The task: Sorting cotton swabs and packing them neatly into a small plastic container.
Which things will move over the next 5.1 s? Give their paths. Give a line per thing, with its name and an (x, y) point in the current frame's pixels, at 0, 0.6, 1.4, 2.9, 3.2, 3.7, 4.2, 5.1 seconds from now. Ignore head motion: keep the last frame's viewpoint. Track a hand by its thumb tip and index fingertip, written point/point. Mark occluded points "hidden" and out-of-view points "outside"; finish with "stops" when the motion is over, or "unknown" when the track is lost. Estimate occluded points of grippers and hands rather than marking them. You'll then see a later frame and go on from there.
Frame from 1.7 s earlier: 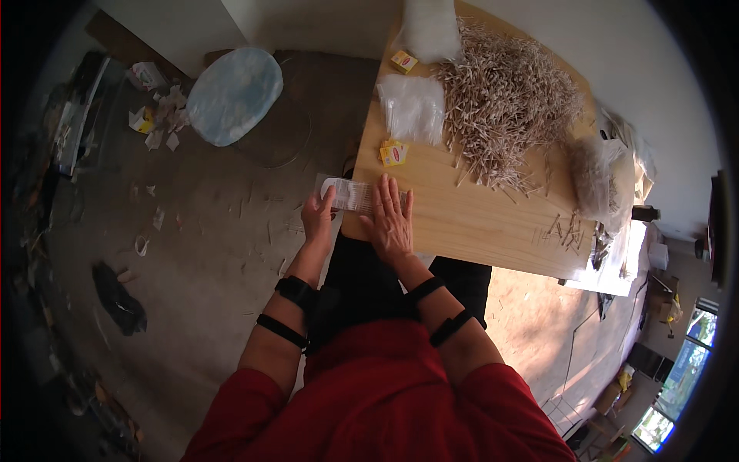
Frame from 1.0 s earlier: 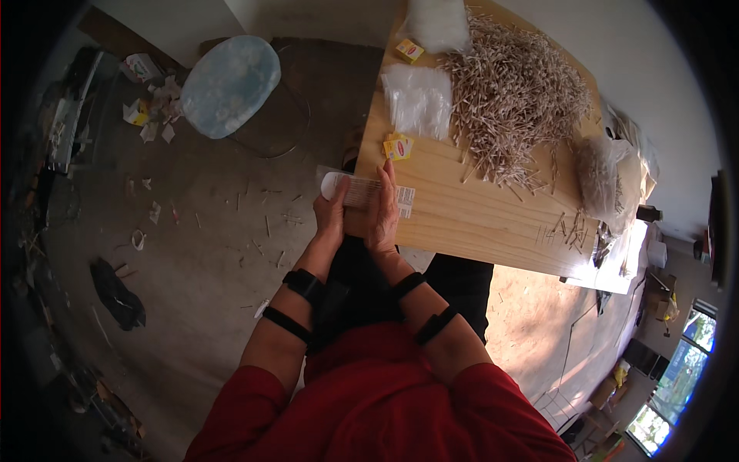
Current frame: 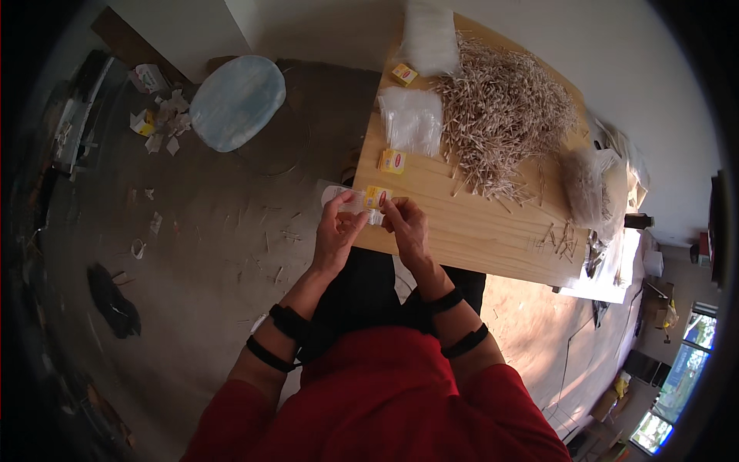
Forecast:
yellow label card: (378, 196) (374, 209) (354, 204) (351, 201) stops
left hand: (360, 210)/(356, 198) (310, 188)/(307, 191) (335, 191)/(338, 196) (336, 190)/(331, 193) (353, 207)/(353, 197) (423, 232)/(431, 217) (432, 238)/(433, 233) (431, 232)/(429, 224)
right hand: (385, 201)/(384, 207) (388, 207)/(390, 211) (365, 203)/(373, 195) (410, 209)/(410, 190) (449, 196)/(457, 198) (458, 204)/(464, 204) (462, 224)/(464, 222) (420, 193)/(424, 192)

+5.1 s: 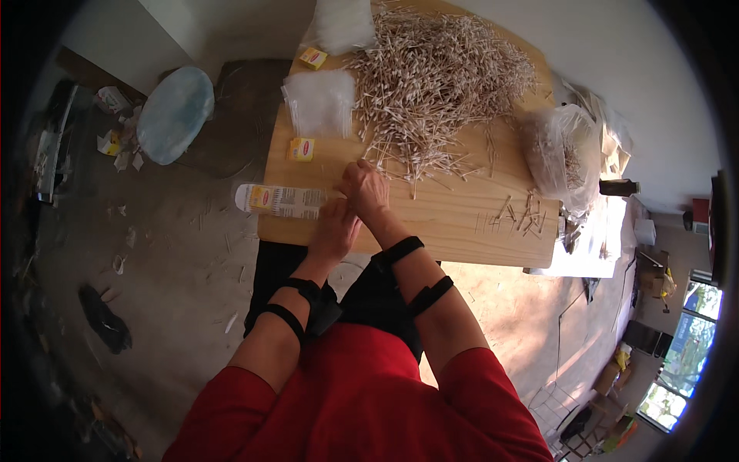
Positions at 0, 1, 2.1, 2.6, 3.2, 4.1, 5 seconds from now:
right hand: (342, 180)/(347, 178) (378, 211)/(382, 209) (403, 205)/(408, 204) (392, 198)/(395, 188) (397, 202)/(400, 199) (379, 197)/(383, 195) (384, 191)/(383, 189)

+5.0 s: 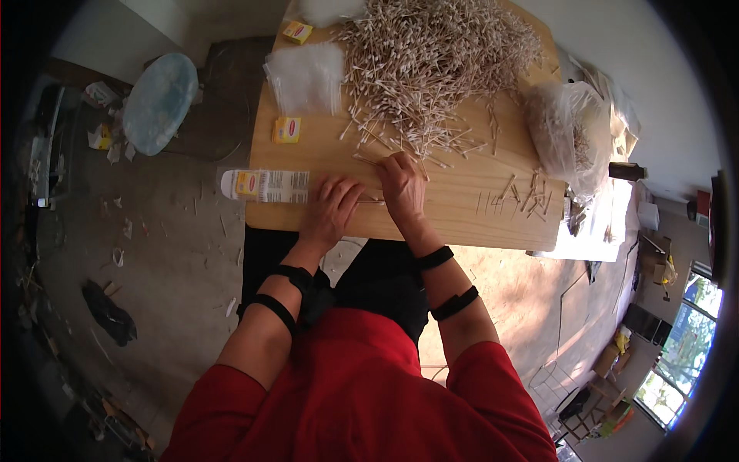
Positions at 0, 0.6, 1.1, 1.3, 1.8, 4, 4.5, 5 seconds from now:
right hand: (382, 168)/(380, 166) (381, 161)/(385, 161) (387, 177)/(392, 176) (374, 155)/(388, 158) (393, 157)/(400, 143) (391, 173)/(394, 172) (399, 180)/(402, 181) (396, 177)/(399, 175)

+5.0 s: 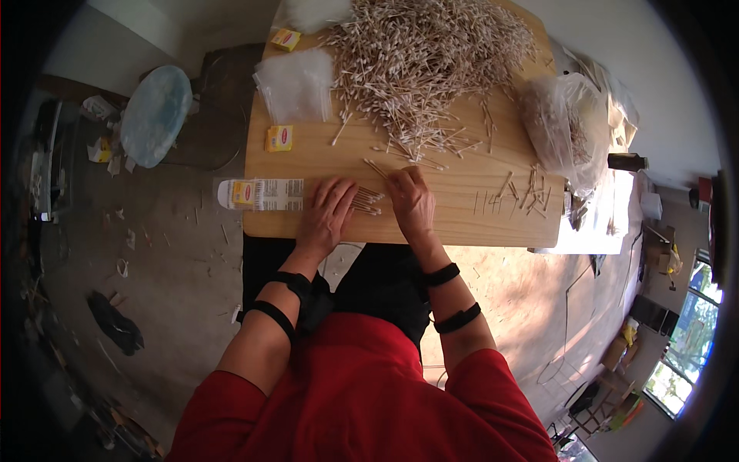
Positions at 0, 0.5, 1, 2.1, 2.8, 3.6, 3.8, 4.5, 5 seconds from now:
bunch of wooden cotton swabs: (365, 200) (365, 199) (361, 195) (359, 194) (305, 195) hidden hidden (299, 191) (297, 191)
left hand: (351, 209)/(355, 184) (351, 210)/(354, 180) (355, 210)/(345, 163) (349, 179)/(345, 150) (290, 183)/(286, 157) (311, 239)/(300, 181) unknown
right hand: (391, 181)/(394, 179) (399, 163)/(400, 159) (392, 184)/(391, 177) (374, 184)/(371, 170) (322, 186)/(315, 169) (310, 205)/(311, 172) (313, 211)/(313, 179) (319, 210)/(315, 178) (311, 208)/(310, 177)

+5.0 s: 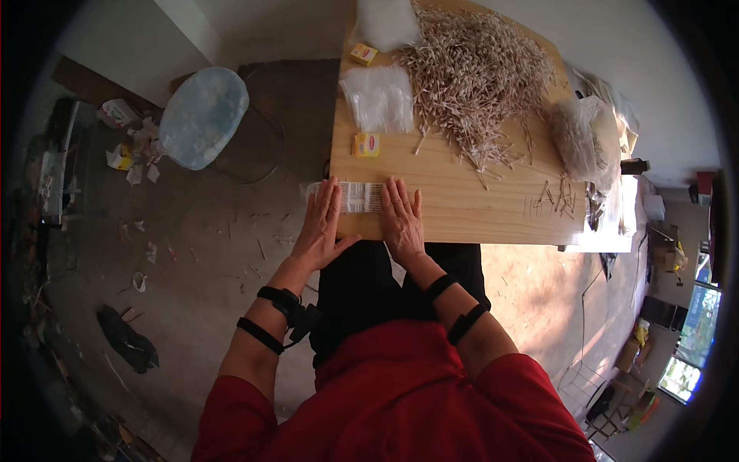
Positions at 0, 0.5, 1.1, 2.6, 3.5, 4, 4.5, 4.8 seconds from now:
bunch of wooden cotton swabs: (372, 198) (355, 196) (357, 196) hidden hidden hidden hidden hidden
small bunch of wooden cotton swabs: hidden hidden hidden hidden (437, 195) (430, 200) (434, 214) (434, 208)
left hand: (356, 237)/(337, 184) (359, 251)/(337, 186) (360, 235)/(333, 182) (387, 212)/(394, 204) (431, 200)/(432, 194) (429, 214)/(430, 199) stops
right hand: (385, 214)/(386, 185) (359, 216)/(359, 185) (395, 202)/(395, 181) (468, 183)/(470, 184) (452, 191)/(457, 185) (434, 197)/(434, 191) (414, 152)/(420, 148) (427, 170)/(429, 166)

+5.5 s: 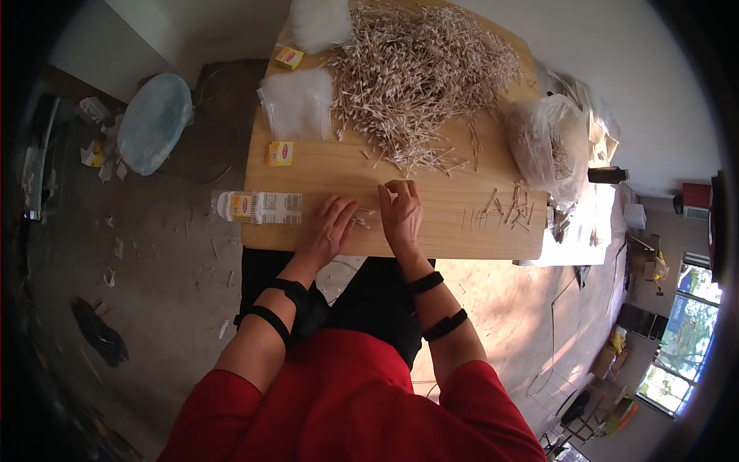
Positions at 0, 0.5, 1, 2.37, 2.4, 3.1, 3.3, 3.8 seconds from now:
right hand: (377, 190)/(381, 188) (374, 180)/(379, 177) (462, 202)/(464, 199) (387, 158)/(395, 141) (384, 155)/(392, 137) (388, 199)/(393, 195) (362, 202)/(365, 199) (361, 164)/(366, 160)

